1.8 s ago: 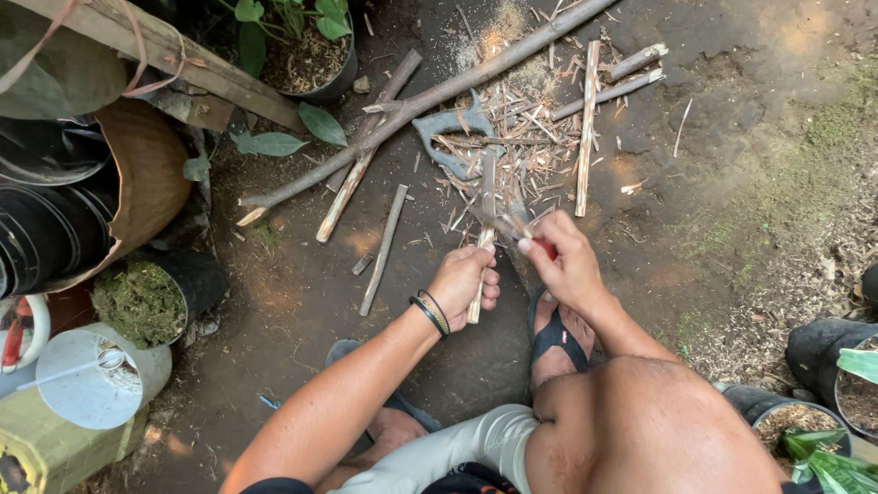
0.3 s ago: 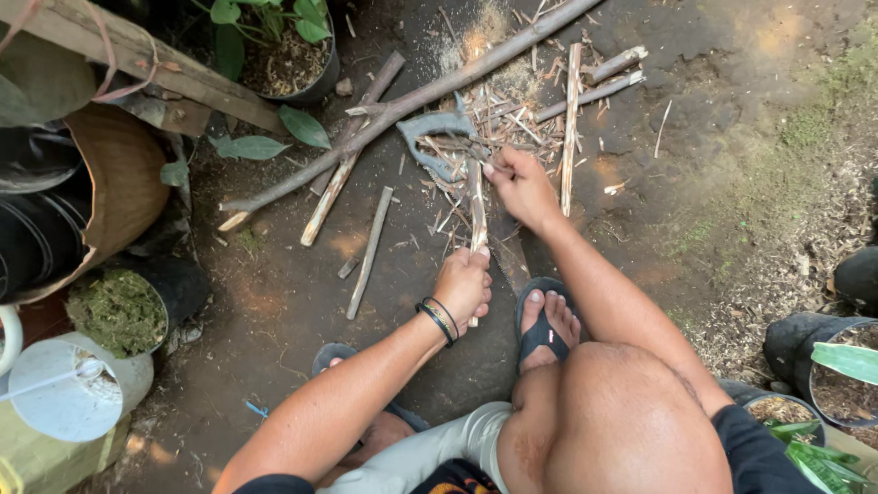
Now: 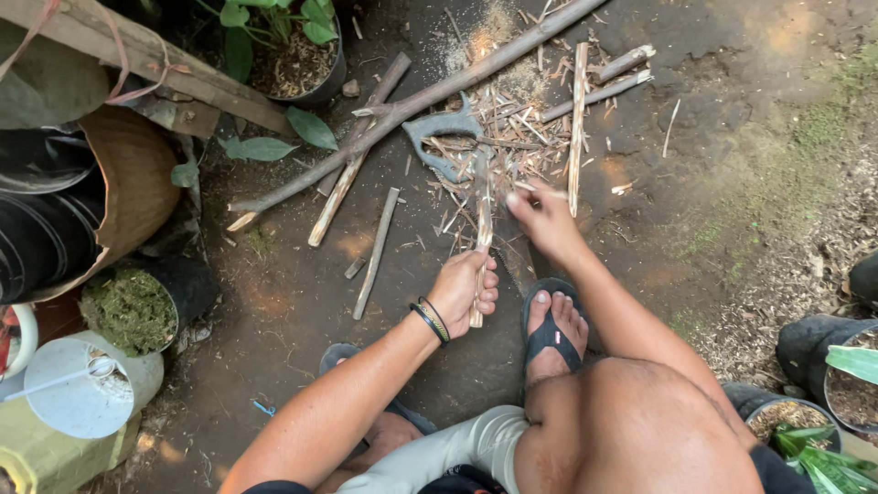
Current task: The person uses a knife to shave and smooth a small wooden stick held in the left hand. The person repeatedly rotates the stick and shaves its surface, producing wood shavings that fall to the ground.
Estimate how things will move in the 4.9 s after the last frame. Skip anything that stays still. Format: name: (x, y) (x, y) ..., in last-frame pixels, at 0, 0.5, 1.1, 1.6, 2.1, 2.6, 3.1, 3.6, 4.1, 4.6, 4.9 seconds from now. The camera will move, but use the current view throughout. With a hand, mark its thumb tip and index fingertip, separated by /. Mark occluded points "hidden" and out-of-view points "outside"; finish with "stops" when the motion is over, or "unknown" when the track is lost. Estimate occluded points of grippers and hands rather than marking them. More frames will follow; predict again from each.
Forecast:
red-handled utility knife: (527, 199) (515, 258) (510, 208) (521, 191) (510, 244) (514, 209) (536, 212) (526, 244) (508, 215) (525, 233) (523, 224)
left hand: (484, 249)/(490, 266) (485, 247)/(488, 264) (486, 246)/(490, 261) (489, 248)/(490, 264) (493, 249)/(490, 260) (496, 247)/(493, 260) (484, 237)/(487, 257) (483, 235)/(491, 257) (479, 234)/(487, 258) (492, 243)/(497, 249) (500, 247)/(495, 256)
right hand: (509, 202)/(515, 207) (509, 259)/(516, 251) (499, 207)/(507, 205) (506, 195)/(514, 196) (504, 243)/(511, 237) (504, 202)/(514, 202) (522, 211)/(530, 216) (518, 246)/(523, 237) (501, 214)/(507, 210) (518, 234)/(525, 227) (515, 224)/(523, 220)

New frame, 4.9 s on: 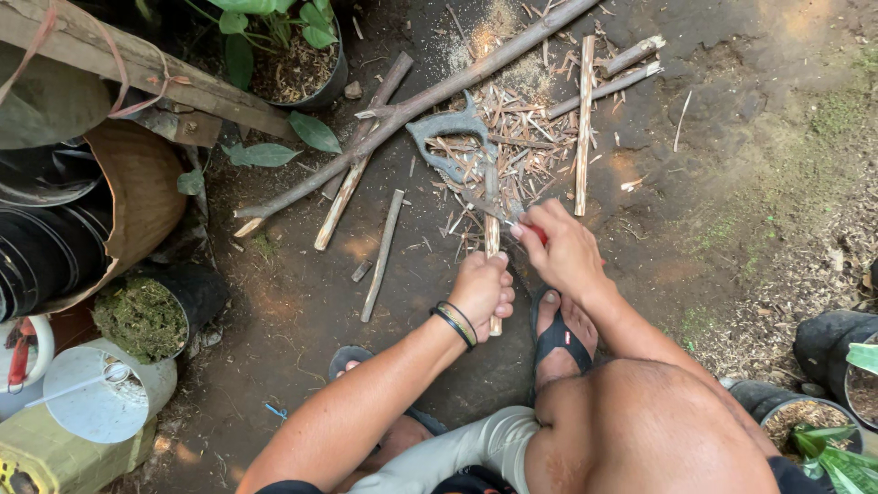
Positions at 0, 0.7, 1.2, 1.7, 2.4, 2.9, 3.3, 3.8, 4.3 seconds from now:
short whittled wooden stick: (492, 244) (494, 244) (503, 339) (519, 289) (468, 276) (484, 342) (472, 305) (446, 305) (436, 298)
red-handled utility knife: (527, 229) (527, 225) (832, 101) (578, 236) (498, 160) outside (516, 195) (492, 201) (482, 232)
left hand: (504, 253)/(500, 262) (506, 245)/(500, 250) (521, 321)/(514, 322) (524, 270)/(532, 269) (471, 242)/(467, 255) (491, 322)/(488, 328) (457, 274)/(487, 275) (453, 286)/(460, 289) (460, 288)/(442, 273)
right hand: (519, 230)/(527, 226) (520, 228)/(532, 219) (831, 82)/(826, 90) (574, 230)/(590, 219) (499, 155)/(503, 148) outside (505, 210)/(530, 184) (491, 202)/(497, 191) (469, 225)/(492, 221)

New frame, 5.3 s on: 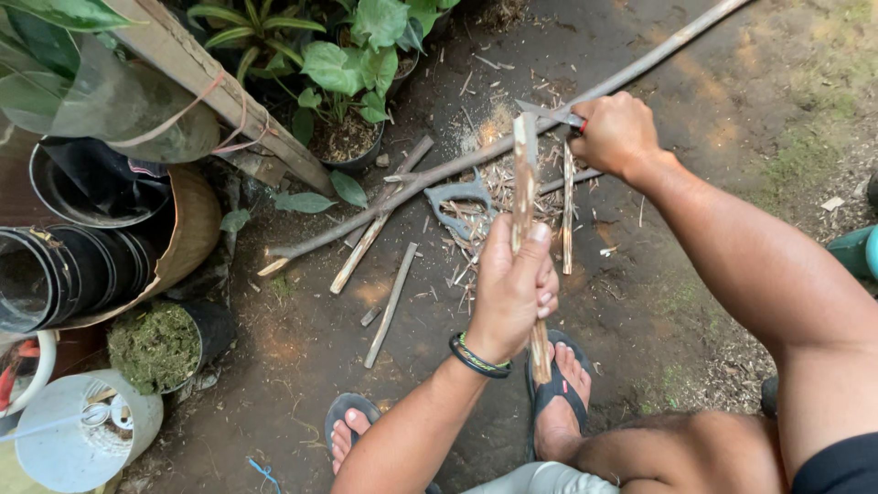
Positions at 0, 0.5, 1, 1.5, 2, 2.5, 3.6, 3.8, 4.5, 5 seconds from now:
short whittled wooden stick: (527, 244) (499, 234) (502, 245) (556, 277) (517, 235) (549, 262) (519, 252) (509, 244) (501, 245) (533, 254)
red-handled utility knife: (579, 123) (531, 176) (522, 177) (635, 80) (537, 176) (598, 78) (579, 112) (531, 180) (523, 177) (621, 73)
left hand: (544, 231)/(539, 239) (511, 209)/(516, 216) (509, 216)/(518, 223) (568, 252)/(556, 258) (533, 212)/(535, 204) (560, 238)/(554, 245) (519, 222)/(521, 232) (500, 209)/(515, 222) (499, 212)/(511, 223) (541, 221)/(546, 237)
right hand: (579, 131)/(577, 123) (524, 173)/(535, 162) (521, 174)/(533, 161) (611, 79)/(622, 80) (527, 171)/(548, 160) (589, 98)/(597, 90) (567, 124)/(578, 119) (530, 181)/(539, 169) (519, 177)/(530, 170) (613, 80)/(625, 80)

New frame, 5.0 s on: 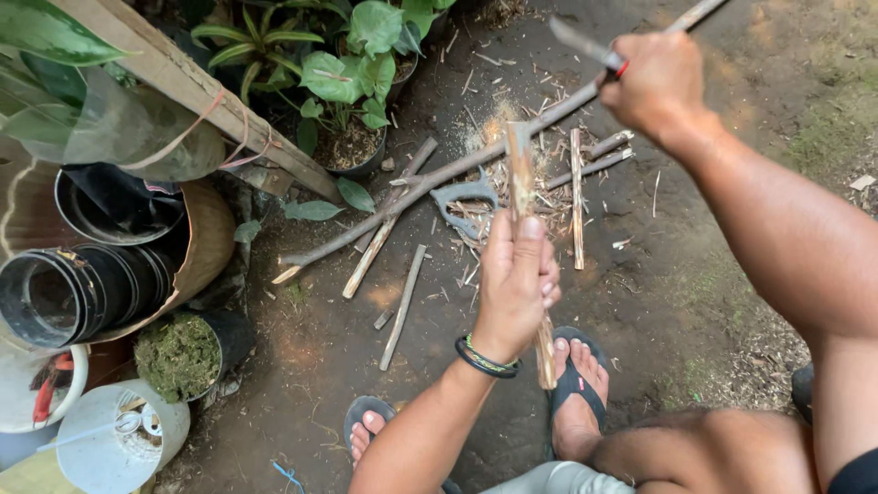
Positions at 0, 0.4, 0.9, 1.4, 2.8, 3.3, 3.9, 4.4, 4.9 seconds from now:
short whittled wooden stick: (531, 255) (514, 243) (529, 254) (537, 253) (501, 253) (524, 260) (538, 272) (514, 250) (532, 266)
red-handled utility knife: (617, 65) (538, 165) (603, 68) (583, 68) (515, 182) (584, 108) (561, 101) (536, 164) (598, 66)
left hand: (537, 222)/(544, 238) (523, 214)/(526, 213) (543, 229)/(540, 238) (539, 230)/(538, 240) (491, 210)/(514, 225) (516, 221)/(540, 234) (549, 237)/(556, 252) (521, 218)/(527, 231) (545, 235)/(546, 245)
right hand: (609, 73)/(622, 71) (528, 164)/(549, 153) (586, 69)/(610, 77) (583, 77)/(589, 74) (511, 170)/(521, 166) (568, 110)/(591, 116) (568, 100)/(574, 100) (530, 156)/(553, 153) (585, 73)/(601, 72)

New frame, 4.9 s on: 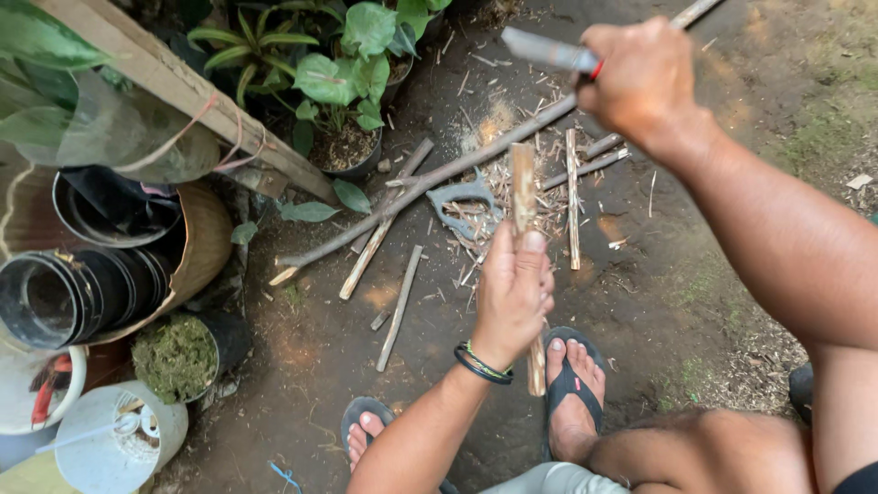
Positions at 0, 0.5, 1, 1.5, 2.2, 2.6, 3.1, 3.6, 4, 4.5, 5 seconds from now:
short whittled wooden stick: (528, 266) (524, 262) (507, 248) (502, 246) (493, 250) (490, 258) (513, 270) (527, 276) (506, 261) stops
red-handled utility knife: (593, 63) (563, 84) (540, 138) (544, 137) (520, 180) (520, 165) (578, 82) (561, 91) (549, 143) (524, 152) (548, 145)
left hand: (540, 235)/(542, 245) (539, 232)/(539, 249) (518, 220)/(517, 233) (511, 219)/(510, 229) (479, 209)/(505, 219) (483, 216)/(506, 230) (501, 229)/(533, 247) (525, 237)/(553, 257) (497, 222)/(524, 238) stops
right hand: (580, 70)/(596, 70) (557, 79)/(574, 81) (533, 118)/(554, 123) (548, 135)/(562, 128) (524, 183)/(524, 166) (517, 149)/(535, 150) (568, 94)/(578, 80) (560, 82)/(572, 85) (545, 141)/(562, 135) (521, 145)/(537, 143) (540, 142)/(554, 138)

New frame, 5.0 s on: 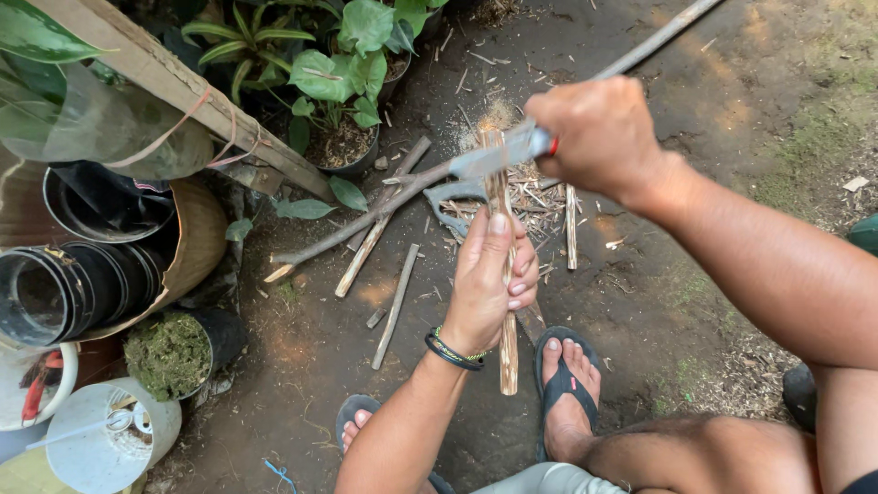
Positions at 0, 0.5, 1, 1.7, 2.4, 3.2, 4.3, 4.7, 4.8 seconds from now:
short whittled wooden stick: (503, 261) (529, 273) (505, 263) (504, 261) (505, 260) (501, 256) (528, 274) (511, 250) (512, 252)
red-handled utility knife: (549, 141) (565, 86) (531, 172) (531, 163) (539, 159) (544, 159) (576, 72) (567, 97) (550, 142)
left hand: (499, 218)/(518, 234) (532, 238)/(547, 255) (506, 219)/(517, 230) (506, 220)/(512, 233) (507, 220)/(515, 236) (487, 220)/(513, 225) (525, 246)/(543, 239) (512, 229)/(514, 217) (516, 230)/(512, 215)
right hand: (541, 138)/(555, 135) (557, 88)/(574, 90) (523, 158)/(543, 156) (527, 158)/(549, 150) (535, 153)/(548, 145) (538, 147)/(549, 150) (562, 85)/(584, 75) (538, 112)/(572, 118) (536, 132)/(560, 131)

